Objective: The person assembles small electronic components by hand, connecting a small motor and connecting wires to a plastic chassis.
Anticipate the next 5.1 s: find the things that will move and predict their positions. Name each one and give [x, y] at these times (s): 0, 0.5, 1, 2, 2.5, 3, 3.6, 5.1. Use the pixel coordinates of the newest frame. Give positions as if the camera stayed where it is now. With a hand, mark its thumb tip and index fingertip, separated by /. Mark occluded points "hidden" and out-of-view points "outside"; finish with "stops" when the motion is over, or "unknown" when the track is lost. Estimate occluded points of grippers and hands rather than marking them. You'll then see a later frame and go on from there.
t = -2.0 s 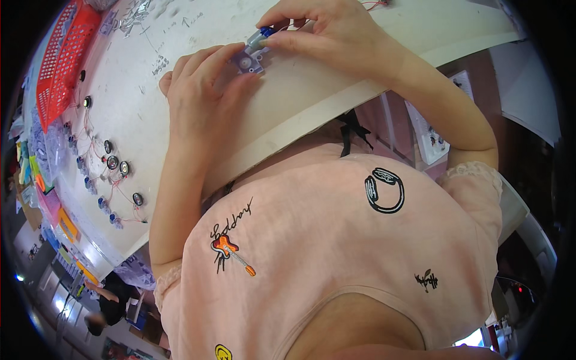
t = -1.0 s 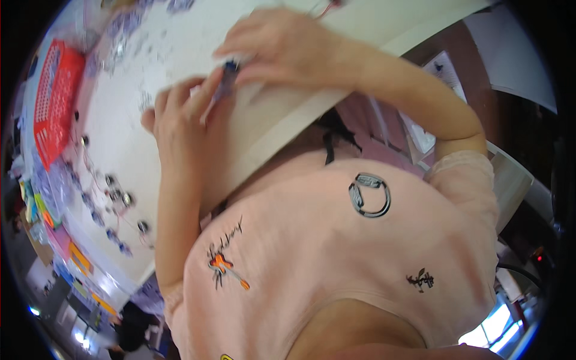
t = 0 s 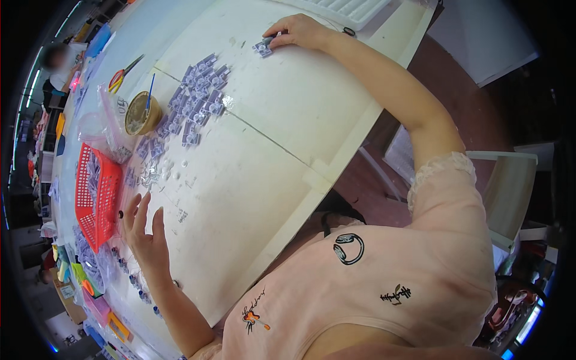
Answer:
lavender plastic chassis: [131, 178] [131, 178] [131, 177] [190, 213] [191, 213] [190, 213] hidden hidden
small blue-capped motor with wires and speaker: hidden hidden hidden hidden [417, 113] [439, 131] [444, 109] [197, 141]
left hand: [157, 212]/[146, 195] [134, 209]/[125, 198] [129, 186]/[122, 177] [188, 224]/[177, 208] [190, 225]/[178, 209] [189, 224]/[179, 208] [249, 176]/[238, 148] [185, 126]/[180, 114]
right hand: [273, 46]/[268, 36] [269, 32]/[269, 26] [367, 83]/[363, 77] [410, 133]/[408, 126] [416, 120]/[416, 116] [476, 102]/[473, 95] [501, 57]/[490, 52] outside

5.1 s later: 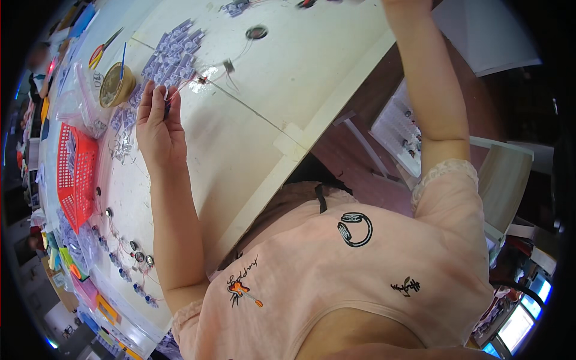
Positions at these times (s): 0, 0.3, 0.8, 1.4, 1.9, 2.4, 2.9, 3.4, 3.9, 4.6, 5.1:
small blue-capped motor with wires and speaker: [167, 108] [210, 64] [225, 83] [177, 167] [174, 175] [175, 181] [174, 181] [177, 180] [178, 181] [185, 181] [187, 150]
left hand: [153, 93]/[151, 82] [200, 51]/[197, 42] [207, 114]/[190, 79] [168, 186]/[172, 160] [176, 186]/[168, 164] [164, 182]/[179, 171] [170, 182]/[176, 170] [170, 183]/[178, 172] [176, 182]/[178, 173] [175, 184]/[182, 175] [156, 189]/[153, 176]

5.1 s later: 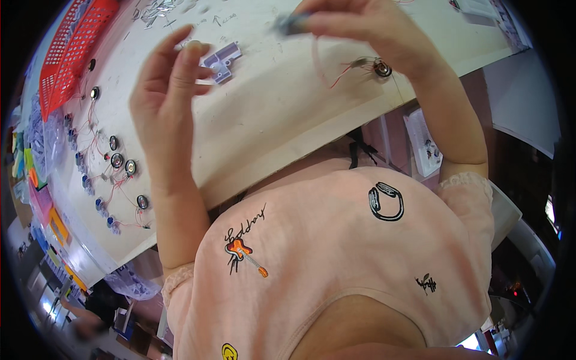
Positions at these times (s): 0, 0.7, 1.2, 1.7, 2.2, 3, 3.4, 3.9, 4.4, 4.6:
lavender plastic chassis: [221, 62] [250, 78] [255, 83] [252, 84] [305, 51] [370, 35] outside outside stops
small blue-capped motor with wires and speaker: [291, 24] [262, 58] [263, 65] [265, 66] [323, 38] [383, 28] outside outside stops
small blue-capped motor with wires and speaker: hidden hidden hidden outside outside hidden outside [483, 37] [221, 56] [208, 71]
left hand: [212, 50]/[205, 37] [260, 94]/[247, 64] [262, 95]/[258, 61] [253, 99]/[254, 63] [299, 62]/[317, 28] [365, 42]/[378, 20] [401, 5]/outside outside [227, 72]/[206, 38] [219, 84]/[199, 58]
right hand: [306, 17]/[295, 19] [276, 63]/[271, 48] [278, 66]/[274, 53] [323, 67]/[327, 63] [384, 58]/[387, 51] outside unknown

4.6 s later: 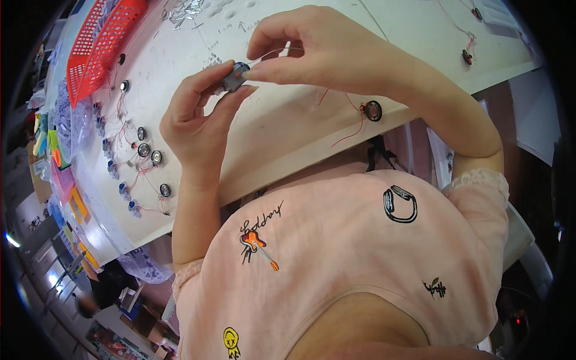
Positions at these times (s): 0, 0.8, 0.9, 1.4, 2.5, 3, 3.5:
small blue-capped motor with wires and speaker: [235, 77] [237, 73] [236, 75] [257, 83] outside [282, 9] [281, 25]
lavender plastic chassis: hidden hidden hidden hidden hidden outside [257, 90]
left hand: [246, 88]/[227, 64] [243, 87]/[230, 64] [244, 87]/[230, 64] [266, 100]/[250, 71] outside outside [261, 109]/[246, 69]
right hand: [259, 68]/[266, 60] [263, 50]/[259, 55] [262, 57]/[261, 60] [269, 84]/[266, 81] outside outside [299, 26]/[293, 15]

